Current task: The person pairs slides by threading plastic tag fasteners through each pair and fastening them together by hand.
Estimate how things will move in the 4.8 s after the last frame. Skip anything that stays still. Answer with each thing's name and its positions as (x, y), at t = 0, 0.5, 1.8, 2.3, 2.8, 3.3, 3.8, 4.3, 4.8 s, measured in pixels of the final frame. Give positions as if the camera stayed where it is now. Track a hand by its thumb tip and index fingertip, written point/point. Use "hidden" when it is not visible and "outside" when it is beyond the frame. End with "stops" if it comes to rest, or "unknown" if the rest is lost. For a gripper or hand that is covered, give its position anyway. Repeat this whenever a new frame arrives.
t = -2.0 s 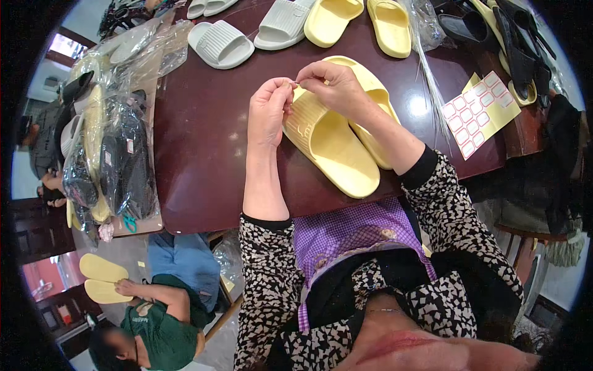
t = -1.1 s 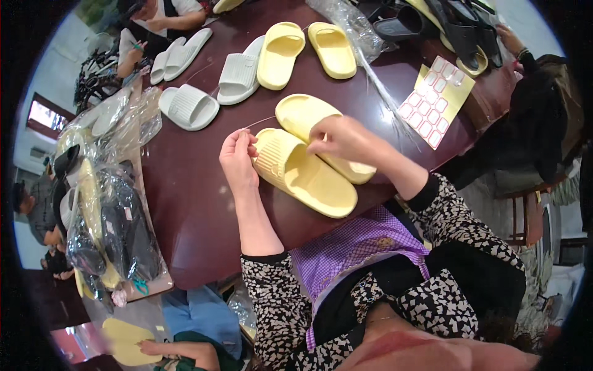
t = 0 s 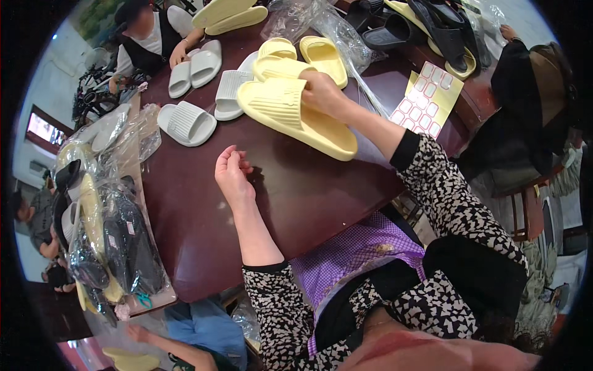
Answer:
pair of yellow slides: (296, 105) (284, 91) (255, 113) (280, 67) (389, 52) (400, 63) (399, 71) (409, 58) (413, 51)
pair of yellow slides: (304, 58) (304, 58) (304, 62) (343, 18) (348, 7) (350, 19) stops
left hand: (234, 150)/(235, 145) (239, 149)/(240, 146) (265, 139)/(240, 129) (287, 95)/(270, 80) (358, 63)/(350, 46) (354, 75)/(343, 47) (365, 69)/(359, 44) (320, 116)/(323, 100) (254, 166)/(254, 155)
right hand: (298, 88)/(298, 84) (286, 86)/(286, 81) (279, 73)/(288, 72) (311, 25)/(310, 23) (369, 17)/outside (393, 37)/(398, 19) (396, 71)/(392, 45) (416, 50)/(410, 28) (409, 28)/(412, 11)

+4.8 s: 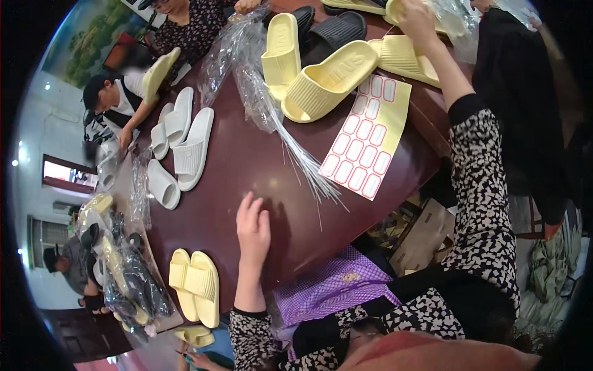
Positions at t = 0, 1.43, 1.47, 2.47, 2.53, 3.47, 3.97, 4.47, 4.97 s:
pair of yellow slides: (410, 42) (401, 53) stops
pair of yellow slides: (195, 286) (195, 286) (195, 286) (225, 248) (232, 236) (239, 217) stops
bundle of plastic tag fasteners in a clear bag: (272, 121) (272, 121) (272, 121) (272, 121) (272, 121) (272, 121) (272, 129) (275, 120) (295, 98)
thin clear plastic tag fastener: hidden hidden hidden hidden hidden hidden (278, 142) (264, 162) (182, 249)
left hand: (262, 213)/(259, 200) (249, 193)/(247, 185) (249, 191)/(246, 184) (221, 243)/(218, 249) (230, 231)/(226, 239) (269, 179)/(265, 172) (276, 145)/(276, 140) (252, 164)/(255, 161) (177, 252)/(174, 250)
right hand: (398, 14)/outside (360, 14)/(351, 2) (345, 34)/(334, 24) (289, 121)/(288, 116) (289, 122)/(288, 117) (290, 131)/(290, 126) (280, 134)/(277, 133) (282, 138)/(273, 133) (301, 120)/(288, 114)

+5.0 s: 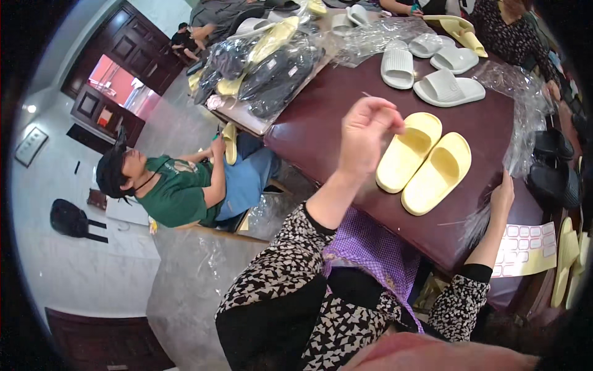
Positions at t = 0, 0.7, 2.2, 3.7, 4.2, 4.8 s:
thin clear plastic tag fastener: (400, 119) (340, 117) (409, 238) (482, 143) (447, 127) (432, 125)
left hand: (392, 113)/(394, 109) (305, 106)/(308, 102) (394, 221)/(397, 218) (427, 157)/(429, 156) (427, 158)/(430, 157) (417, 124)/(420, 118)
right hand: (504, 183)/(505, 168) (514, 176)/(516, 166) (440, 227)/(437, 228) (482, 148)/(484, 153) (449, 126)/(445, 123) (440, 125)/(438, 122)

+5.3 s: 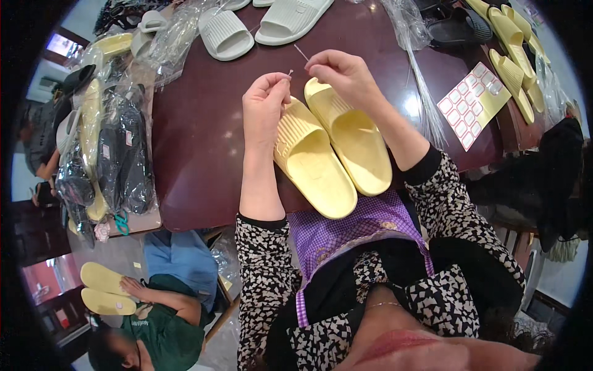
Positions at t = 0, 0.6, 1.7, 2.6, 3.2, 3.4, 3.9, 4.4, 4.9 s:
pair of yellow slides: (332, 147) (333, 149) (335, 150) (339, 153) (342, 140) (342, 137) (365, 127) (467, 103) (528, 95)
thin clear plastic tag fastener: (298, 61) (291, 82) (295, 84) (299, 88) (300, 75) (296, 84) hidden hidden hidden
left hand: (287, 81)/(290, 80) (284, 80)/(284, 80) (288, 82)/(289, 82) (296, 90)/(295, 87) (278, 81)/(279, 76) (260, 82)/(255, 75) (248, 87)/(243, 81) (251, 82)/(245, 76) (259, 85)/(253, 80)
right hand: (313, 73)/(307, 69) (314, 91)/(307, 89) (314, 90)/(310, 89) (318, 91)/(317, 89) (347, 77)/(347, 74) (352, 129)/(355, 125) (358, 121)/(366, 124) (536, 45)/(533, 41) (424, 73)/(424, 72)

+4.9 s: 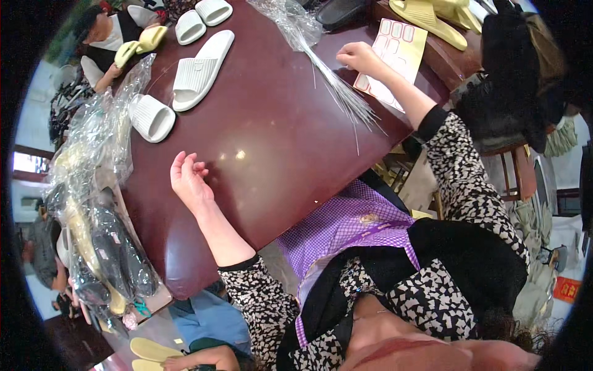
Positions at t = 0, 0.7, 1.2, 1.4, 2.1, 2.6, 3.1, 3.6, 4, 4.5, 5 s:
bundle of plastic tag fasteners in a clear bag: (309, 52) (309, 52) (312, 51) (307, 50) (303, 53) (307, 49) (309, 51) (304, 49) (305, 50) (302, 56) (307, 27)
thin clear plastic tag fastener: hidden hidden (327, 93) (320, 101) (310, 67) (277, 67) (283, 116) (282, 57) (294, 67) (270, 101) (238, 155)
left hand: (188, 156)/(183, 153) (190, 154)/(187, 149) (271, 120)/(267, 111) (309, 100)/(312, 87) (301, 68)/(303, 64) (269, 60)/(271, 59) (262, 61)/(253, 60) (287, 52)/(276, 54) (291, 66)/(291, 68) (331, 87)/(326, 88) (266, 146)/(272, 141)
right hand: (336, 59)/(338, 57) (331, 45)/(335, 52) (317, 74)/(320, 79) (307, 73)/(311, 79) (308, 76)/(315, 75) (316, 60)/(315, 60) (311, 53)/(315, 55) (303, 56)/(300, 61) (295, 58)/(292, 60) (301, 46)/(297, 35) (314, 40)/(305, 28)

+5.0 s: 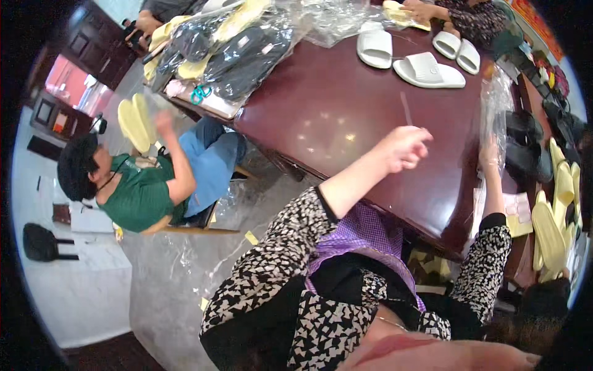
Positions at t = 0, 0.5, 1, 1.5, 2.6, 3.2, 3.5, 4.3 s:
pair of yellow slides: (138, 122) (138, 122) (138, 122) (138, 122) (138, 122) (138, 122) (313, 107) (406, 146)
bundle of plastic tag fasteners in a clear bag: (492, 130) (488, 127) (489, 122) (493, 102) stops
thin clear plastic tag fastener: (410, 121) (357, 148) (312, 153) hidden (397, 153) (430, 137) (395, 130) (463, 166)
left hand: (427, 137)/(430, 140) (370, 156)/(380, 160) (325, 154)/(336, 157) (383, 157)/(389, 161) (366, 164)/(369, 167) (332, 132)/(335, 130) (320, 101)/(319, 98) (396, 139)/(400, 137)
right hand: (486, 141)/(490, 129) (483, 156)/(483, 152) (484, 163)/(485, 151) (445, 162)/(443, 149) (445, 123)/(443, 125) (448, 120)/(445, 122) (436, 119)/(432, 120) (480, 131)/(477, 129)

